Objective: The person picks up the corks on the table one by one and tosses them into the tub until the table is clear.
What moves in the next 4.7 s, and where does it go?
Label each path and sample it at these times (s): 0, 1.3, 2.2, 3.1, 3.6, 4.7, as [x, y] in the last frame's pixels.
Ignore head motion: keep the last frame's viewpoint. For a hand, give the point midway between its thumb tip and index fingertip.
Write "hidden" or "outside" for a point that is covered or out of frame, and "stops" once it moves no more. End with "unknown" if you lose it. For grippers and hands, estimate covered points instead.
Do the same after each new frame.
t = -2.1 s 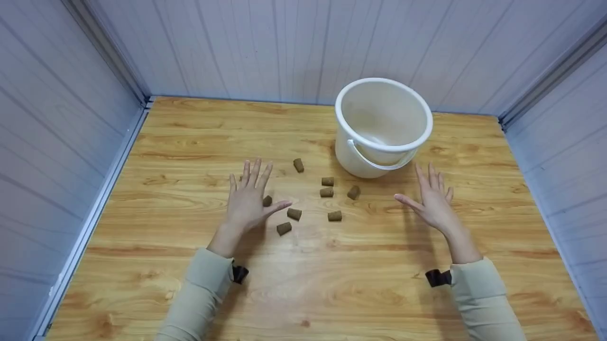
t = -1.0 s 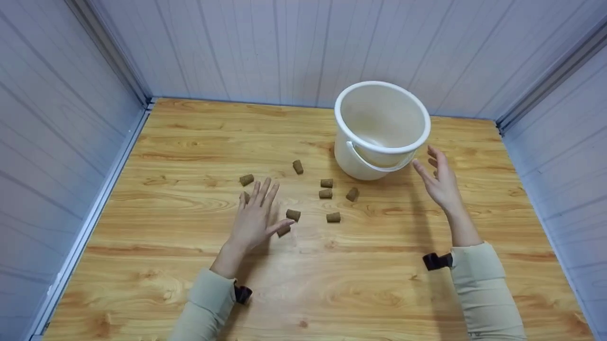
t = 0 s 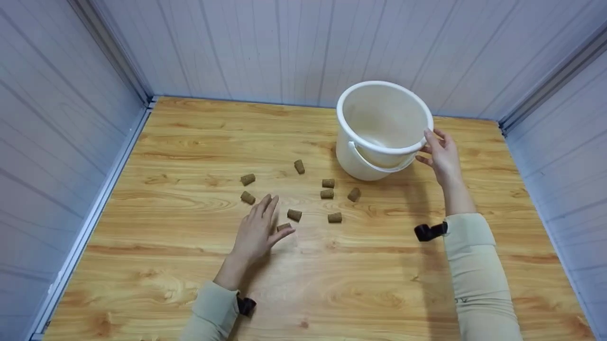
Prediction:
brown cork: [284, 227] [284, 227] [284, 227] [284, 229] [283, 227] [296, 217]
left hand: [282, 211] [281, 222] [280, 228] [280, 230] [279, 228] [292, 217]

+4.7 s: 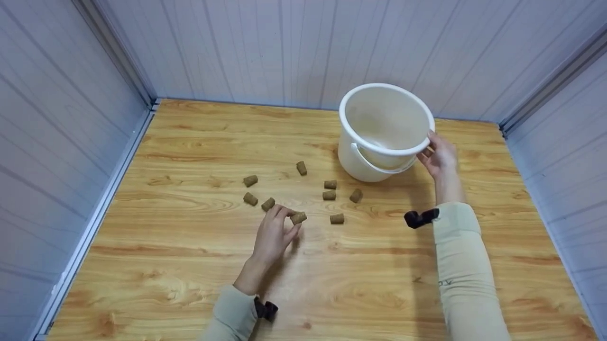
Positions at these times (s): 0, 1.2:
brown cork: [299, 218] [320, 187]
left hand: [295, 218] [316, 189]

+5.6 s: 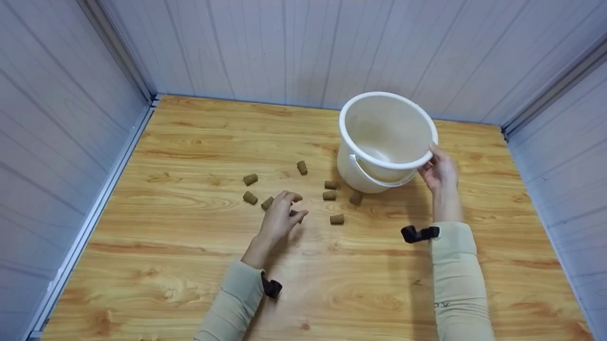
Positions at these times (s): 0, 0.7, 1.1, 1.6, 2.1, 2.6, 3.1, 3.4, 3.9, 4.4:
brown cork: [295, 215] [295, 215] [296, 216] [296, 216] [297, 218] [299, 214] [305, 208] [310, 203] [322, 194] [338, 178]
left hand: [301, 203] [296, 214] [294, 214] [292, 213] [293, 215] [293, 214] [300, 209] [305, 205] [317, 196] [334, 179]

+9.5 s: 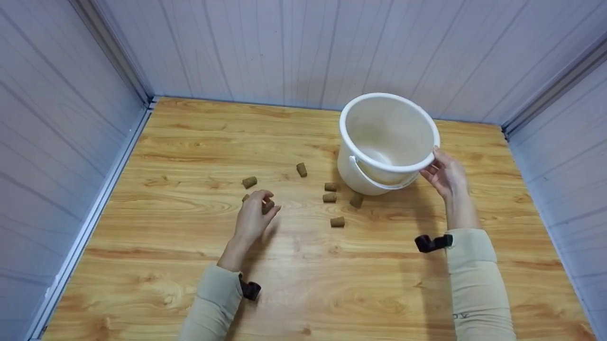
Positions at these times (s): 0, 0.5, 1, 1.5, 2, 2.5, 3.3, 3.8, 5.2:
brown cork: [267, 206] [267, 206] [267, 206] [268, 206] [268, 206] [268, 206] [276, 202] [289, 198] [338, 167]
left hand: [273, 200] [265, 207] [264, 210] [264, 209] [264, 209] [265, 209] [273, 206] [286, 202] [332, 169]

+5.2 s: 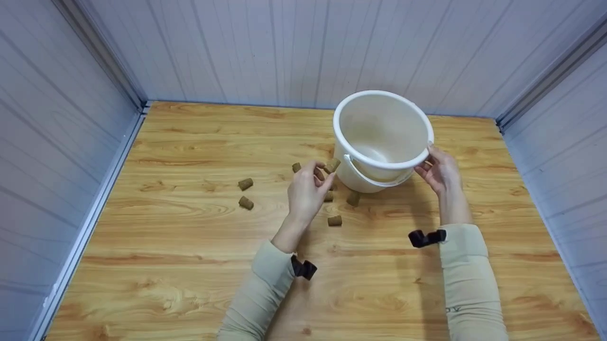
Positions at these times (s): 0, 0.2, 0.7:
brown cork: [332, 166] [342, 161] [359, 146]
left hand: [327, 168] [337, 164] [354, 149]

